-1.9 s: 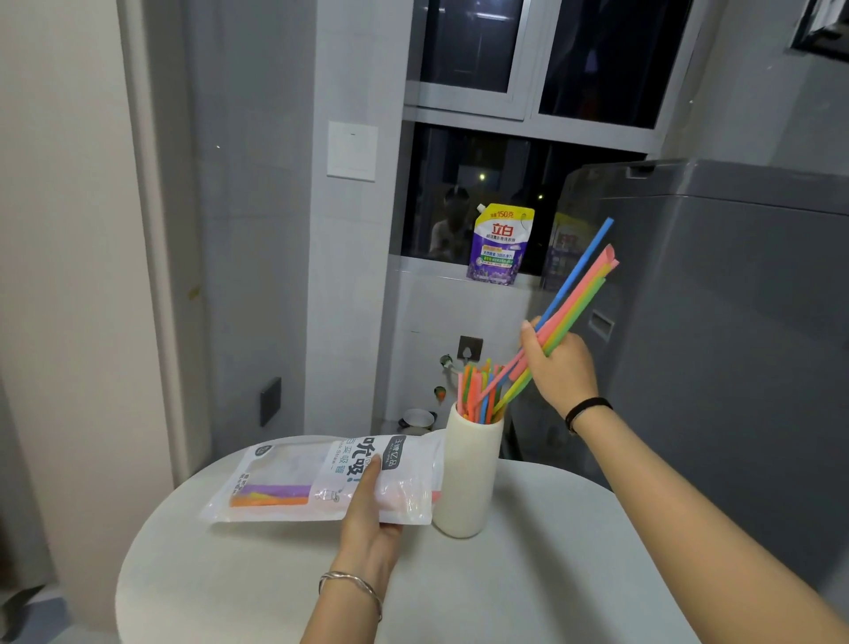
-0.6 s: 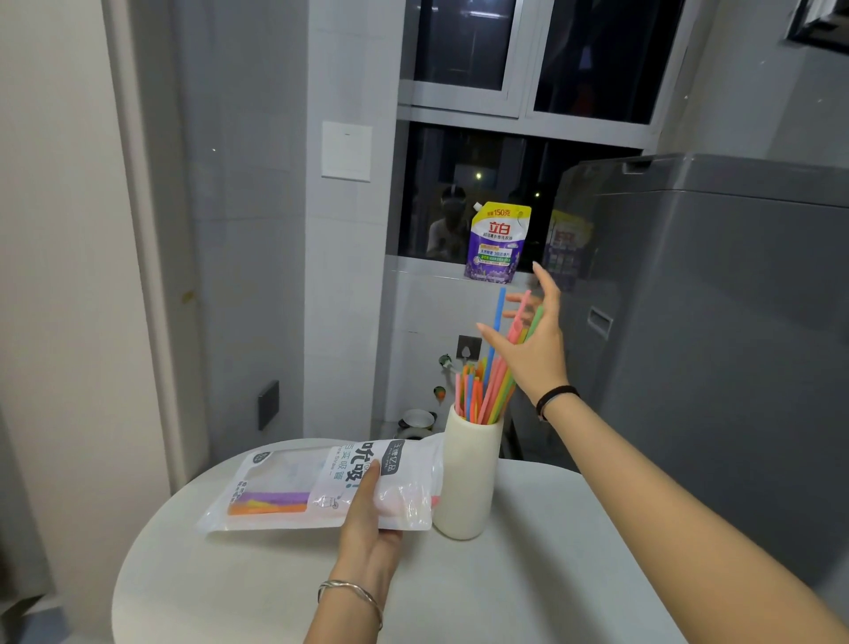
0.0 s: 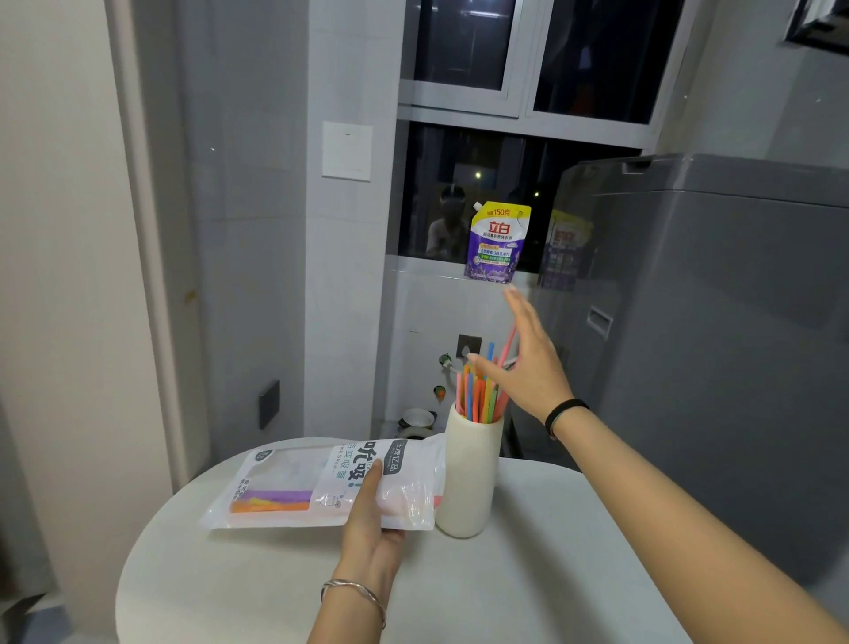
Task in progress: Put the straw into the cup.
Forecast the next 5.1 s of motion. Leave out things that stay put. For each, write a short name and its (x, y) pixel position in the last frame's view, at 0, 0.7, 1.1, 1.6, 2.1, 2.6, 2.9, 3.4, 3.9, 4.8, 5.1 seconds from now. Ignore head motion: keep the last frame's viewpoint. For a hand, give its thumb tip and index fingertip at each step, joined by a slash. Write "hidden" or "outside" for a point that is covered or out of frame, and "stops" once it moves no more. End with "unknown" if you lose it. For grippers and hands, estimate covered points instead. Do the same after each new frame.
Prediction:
white plastic straw package: (332, 486) (326, 488) (324, 488) (323, 486) (302, 473) (374, 400) (273, 424) (255, 486) (307, 469) (316, 484) (315, 475)
bunch of purple, pink and orange straws: hidden hidden hidden hidden hidden (383, 435) (329, 467) (384, 489) (397, 480) (479, 472) (524, 416)
left hand: (391, 458)/(384, 453) (388, 459)/(382, 453) (383, 459)/(378, 454) (380, 459)/(374, 454) (370, 453)/(361, 452) (421, 455)/(398, 447) (357, 443)/(339, 442) (331, 457)/(317, 458) (367, 458)/(356, 456) (379, 466)/(370, 460) (377, 456)/(370, 450)
right hand: (469, 351)/(503, 291) (446, 389)/(496, 355) (468, 369)/(494, 356) (460, 379)/(474, 345) (455, 468)/(440, 464) (419, 506)/(401, 493) (415, 494)/(411, 521) (432, 472)/(432, 475) (451, 458)/(453, 465) (458, 447)/(444, 461) (508, 385)/(493, 413)

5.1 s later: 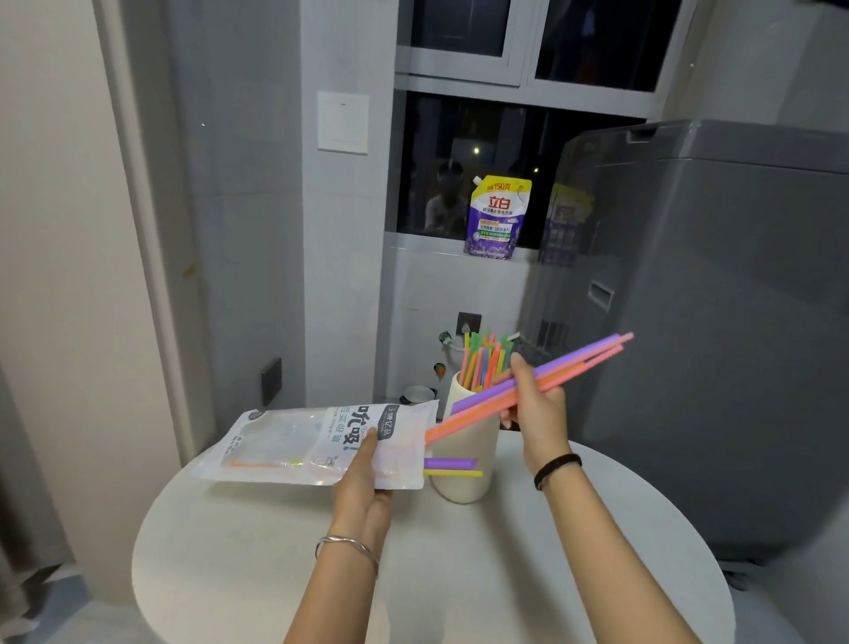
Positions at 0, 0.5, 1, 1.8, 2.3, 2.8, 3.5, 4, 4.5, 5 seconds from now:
white plastic straw package: (321, 446) (301, 447) (305, 448) (303, 448) (297, 447) (351, 366) (234, 399) (289, 441) (309, 446) (308, 444)
bunch of purple, pink and orange straws: (527, 386) (531, 307) (519, 288) (479, 374) hidden hidden hidden hidden hidden hidden
bunch of purple, yellow and orange straws: (382, 467) (365, 461) (367, 463) (366, 464) (358, 462) (385, 438) (347, 457) (445, 459) (479, 453) (572, 316)
left hand: (382, 427)/(373, 422) (362, 423)/(350, 421) (365, 425)/(353, 421) (362, 426)/(351, 422) (356, 422)/(345, 422) (404, 415)/(384, 410) (326, 403)/(309, 398) (355, 432)/(339, 430) (349, 438)/(358, 440) (347, 430)/(352, 435)
right hand: (511, 357)/(496, 383) (506, 291)/(491, 327) (491, 281)/(487, 315) (458, 333)/(464, 320) (482, 363)/(465, 370) (434, 475)/(407, 471) (409, 460)/(410, 472) (446, 430)/(423, 450) (433, 430)/(431, 456) (550, 294)/(531, 328)

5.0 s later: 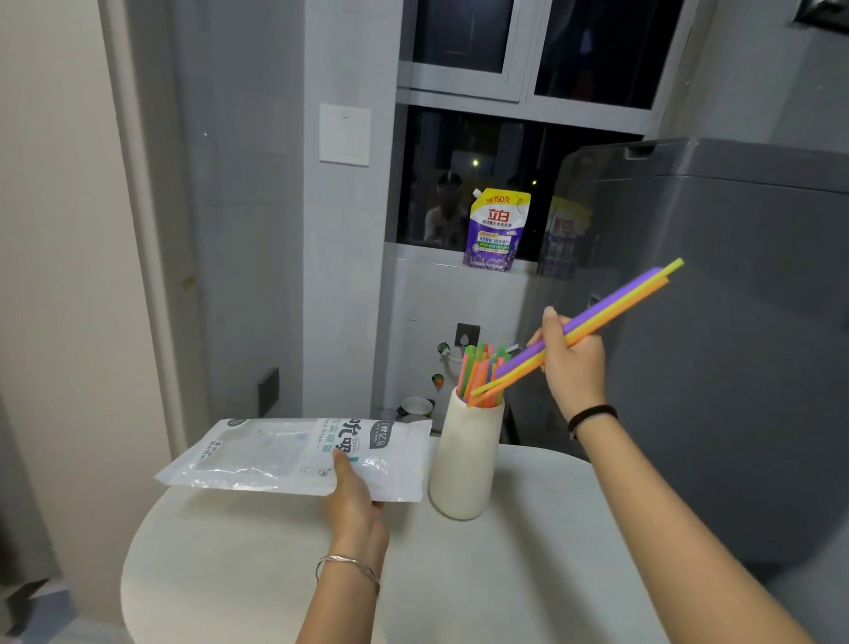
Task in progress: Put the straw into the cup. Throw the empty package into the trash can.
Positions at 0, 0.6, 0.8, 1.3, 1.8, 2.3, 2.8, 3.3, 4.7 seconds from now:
white plastic straw package: (305, 458) (300, 457) (297, 457) (300, 458) (300, 458) (305, 457) (356, 429) (393, 459) outside
bunch of purple, yellow and orange straws: (573, 332) (514, 326) (498, 349) (491, 370) (472, 387) (472, 387) hidden hidden hidden
left hand: (345, 444)/(350, 449) (341, 444)/(346, 447) (340, 443)/(345, 447) (339, 445)/(344, 450) (340, 445)/(347, 451) (341, 445)/(348, 449) (372, 422)/(369, 417) (363, 431)/(359, 405) outside
right hand: (550, 309)/(532, 343) (488, 318)/(494, 353) (468, 340)/(481, 359) (474, 329)/(512, 274) (474, 349)/(492, 311) (471, 347)/(472, 327) (445, 385)/(436, 370) (421, 469)/(429, 416) (138, 601)/(134, 571)

